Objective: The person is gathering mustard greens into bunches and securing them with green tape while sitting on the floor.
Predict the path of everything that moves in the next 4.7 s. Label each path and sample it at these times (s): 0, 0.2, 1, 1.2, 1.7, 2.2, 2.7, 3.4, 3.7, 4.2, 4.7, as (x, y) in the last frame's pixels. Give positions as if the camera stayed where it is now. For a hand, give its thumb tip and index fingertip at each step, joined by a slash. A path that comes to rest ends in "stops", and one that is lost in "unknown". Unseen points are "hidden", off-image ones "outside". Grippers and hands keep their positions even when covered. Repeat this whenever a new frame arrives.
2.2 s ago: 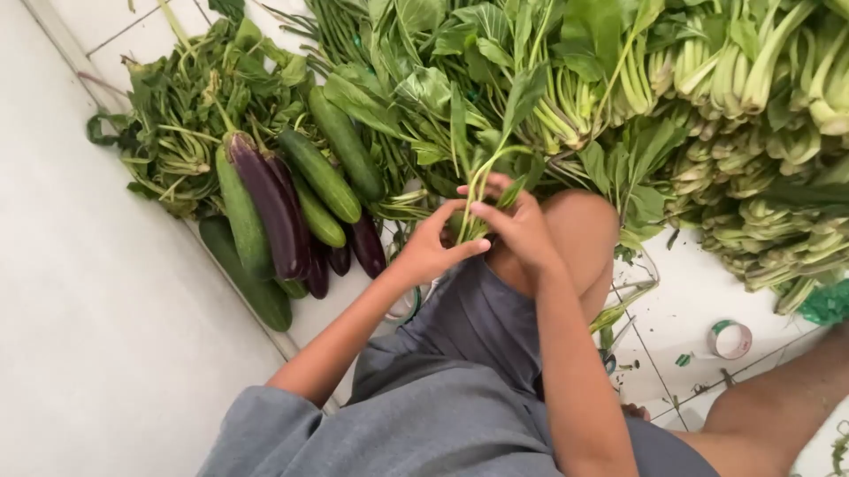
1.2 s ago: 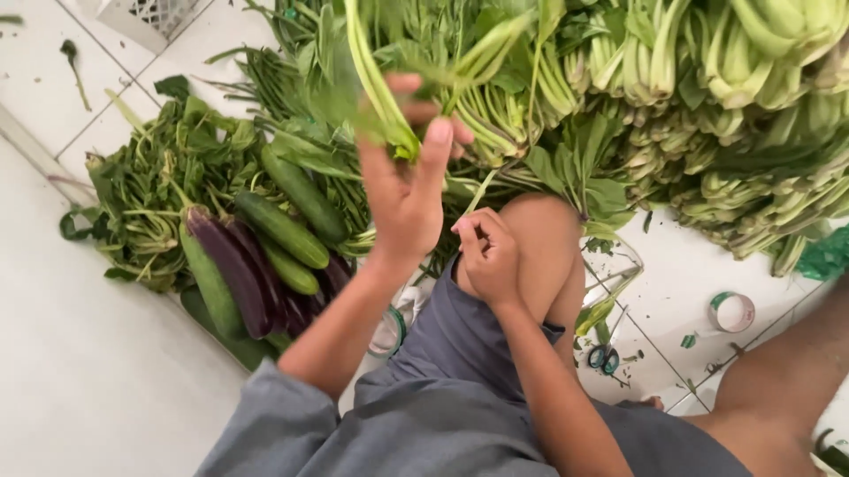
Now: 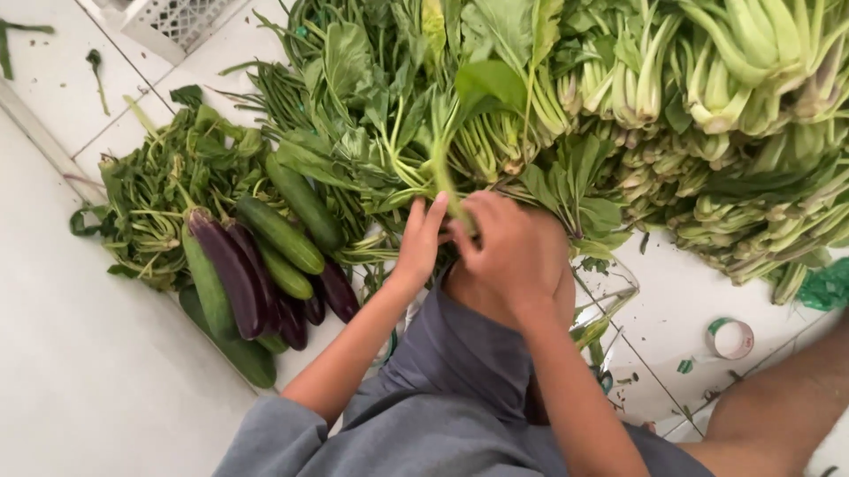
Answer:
mustard greens bunch with a yellow leaf: (431, 152) (431, 153) (447, 148) (431, 161) (438, 179) (441, 202) (460, 270) (646, 396) (736, 426) (702, 413) (721, 419)
left hand: (448, 196)/(431, 188) (456, 201)/(433, 188) (416, 191)/(425, 191) (445, 191)/(432, 189) (430, 229)/(425, 241) (384, 230)/(420, 231) (464, 308)/(451, 272) (658, 392)/(617, 381) (662, 410)/(643, 404) (640, 424)/(638, 398) (653, 432)/(634, 382)
right hand: (452, 227)/(464, 207) (468, 227)/(460, 214) (449, 203)/(478, 203) (425, 252)/(458, 245) (432, 222)/(435, 213) (442, 273)/(444, 253) (444, 396)/(447, 340) (631, 423)/(639, 403) (688, 438)/(708, 424) (664, 427)/(686, 407) (671, 427)/(704, 414)

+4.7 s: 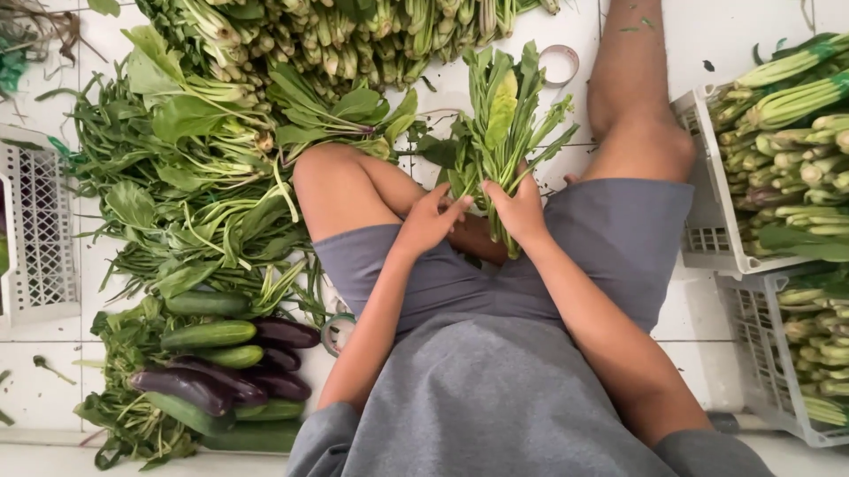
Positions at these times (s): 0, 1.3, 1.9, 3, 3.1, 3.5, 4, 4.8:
mustard greens bunch with a yellow leaf: (501, 146) (518, 156) (517, 154) (543, 131) (538, 126) (525, 138) (512, 143) (489, 156)
left hand: (467, 203)/(448, 188) (454, 177)/(457, 165) (491, 221)/(486, 202) (441, 152)/(442, 148) (440, 160)/(450, 157) (456, 172)/(457, 162) (462, 190)/(469, 192) (501, 218)/(491, 215)
right hand: (489, 186)/(502, 155) (497, 175)/(507, 169) (489, 178)/(509, 159) (500, 178)/(527, 147) (495, 180)/(520, 148) (494, 185)/(512, 150) (489, 192)/(500, 161) (482, 175)/(488, 161)

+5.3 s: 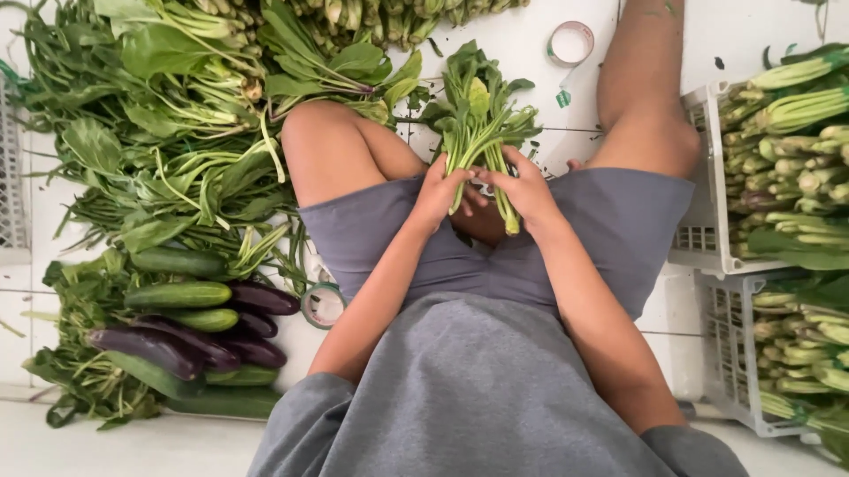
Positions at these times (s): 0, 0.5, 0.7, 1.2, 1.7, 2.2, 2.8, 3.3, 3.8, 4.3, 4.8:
mustard greens bunch with a yellow leaf: (486, 130) (511, 112) (538, 103) (506, 78) (505, 85) (509, 64) (524, 59) (532, 66) (519, 58) stops
mustard greens bunch with dark leaves: (459, 152) (421, 69) (337, 42) (272, 97) (274, 92) (290, 89) stops
green tape roll: (322, 305) (322, 305) (322, 305) (322, 305) (322, 305) (322, 305) (322, 305) (322, 305) (322, 305) (323, 297) (301, 210)
left hand: (471, 171)/(462, 164) (427, 113)/(422, 91) (367, 66)/(348, 48) (324, 127)/(280, 122) (330, 118)/(307, 101) (478, 158)/(464, 138) (476, 186)/(469, 161) (377, 183)/(379, 177) (238, 290)/(234, 269) (249, 308)/(260, 279) (222, 231)/(223, 207)
right hand: (479, 174)/(487, 155) (508, 170)/(515, 137) (515, 159)/(532, 128) (468, 143)/(495, 109) (460, 158)/(481, 143) (463, 149)/(484, 126) (470, 143)/(497, 132) (457, 162)/(459, 144) (264, 298)/(251, 297) (289, 298)/(287, 285) (250, 242)/(229, 207)

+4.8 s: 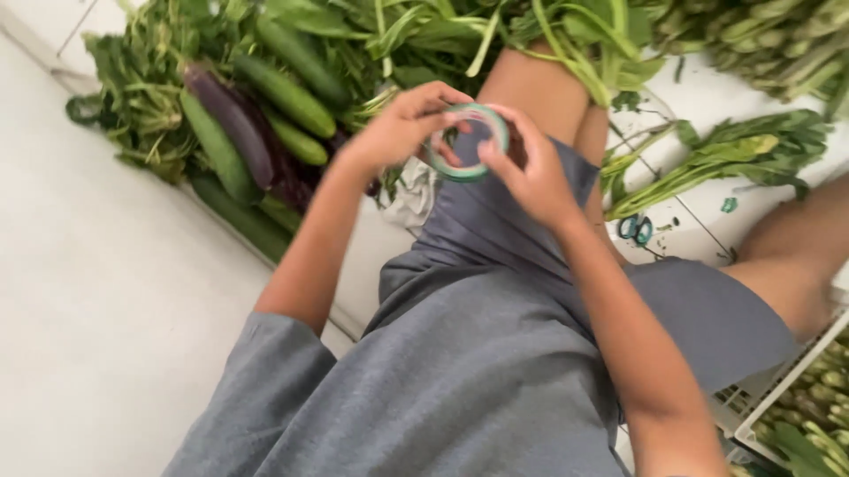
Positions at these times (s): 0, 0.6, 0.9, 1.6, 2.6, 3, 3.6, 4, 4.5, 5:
green tape roll: (467, 142) (608, 198) (612, 194) (604, 196) (612, 199) (610, 207) (616, 208) (612, 206) (608, 216) (602, 215)
left hand: (448, 119)/(466, 99) (647, 191)/(637, 185) (648, 188)/(648, 190) (654, 188)/(651, 191) (651, 209)/(645, 193) (676, 244)/(660, 201) (672, 219)/(658, 202) (656, 180)/(655, 220) (663, 193)/(648, 234) (653, 190)/(637, 229)
right hand: (479, 152)/(486, 107) (686, 220)/(649, 228) (717, 217)/(675, 225) (697, 216)/(659, 219) (705, 224)/(695, 207) (688, 230)/(691, 207) (705, 229)/(673, 220) (715, 241)/(716, 219) (713, 238)/(718, 240) (709, 234)/(706, 264)

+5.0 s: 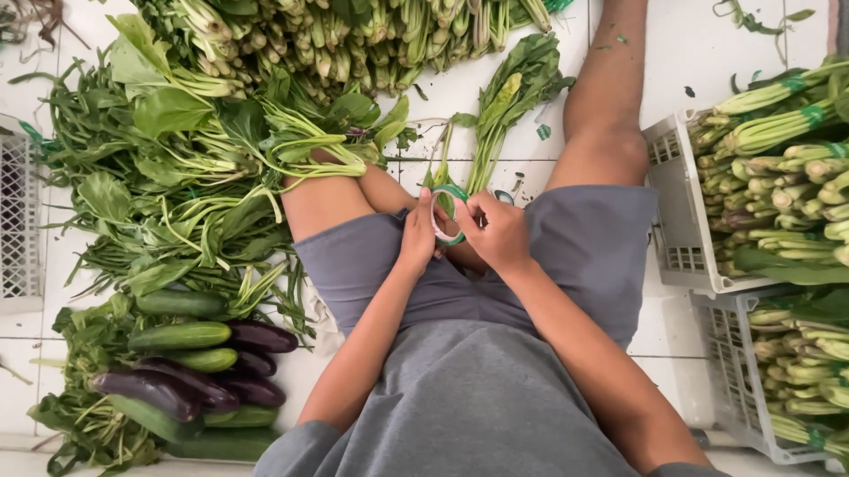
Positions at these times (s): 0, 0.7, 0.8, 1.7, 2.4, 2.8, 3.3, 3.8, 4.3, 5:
green tape roll: (450, 215) (455, 215) (457, 216) (457, 212) (449, 204) (445, 199) (435, 211) (434, 206) (430, 208) (426, 213)
left hand: (422, 192)/(446, 220) (426, 194)/(450, 222) (427, 194)/(450, 221) (425, 192)/(448, 218) (415, 186)/(449, 208) (418, 189)/(442, 196) (420, 190)/(435, 191) (428, 191)/(435, 198) (421, 190)/(429, 200) (421, 195)/(424, 208)
right hand: (455, 201)/(473, 221) (460, 202)/(473, 201) (461, 203)/(474, 202) (463, 199)/(469, 185) (463, 203)/(456, 174) (453, 216)/(461, 195) (436, 235)/(439, 205) (435, 220)/(456, 226) (429, 219)/(438, 206) (430, 219)/(441, 215)

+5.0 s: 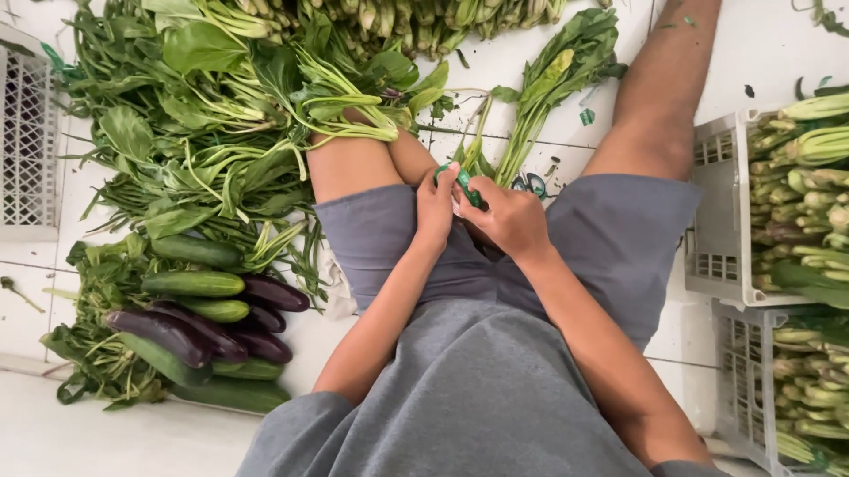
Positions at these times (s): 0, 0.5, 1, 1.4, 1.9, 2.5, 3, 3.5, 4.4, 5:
mustard greens bunch with a yellow leaf: (552, 80) (552, 80) (552, 80) (552, 80) (552, 80) (552, 80) (552, 80) (552, 80) (553, 68) (533, 105)
green tape roll: (460, 186) (460, 181) (459, 185) (458, 187) (458, 184) (464, 185) (473, 174) (538, 170) (557, 181) (520, 198)
left hand: (455, 166)/(457, 180) (456, 165)/(457, 182) (456, 167)/(457, 179) (455, 169)/(458, 184) (452, 157)/(457, 182) (467, 153)/(471, 171) (463, 144)/(474, 172) (504, 143)/(504, 146) (520, 142)/(508, 128) (488, 176)/(494, 162)
right hand: (464, 192)/(478, 189) (464, 188)/(484, 204) (464, 187)/(478, 185) (464, 186)/(478, 186) (464, 185)/(468, 172) (481, 172)/(484, 176) (490, 205)/(497, 187) (564, 160)/(578, 158) (572, 159)/(583, 132) (527, 176)/(531, 150)

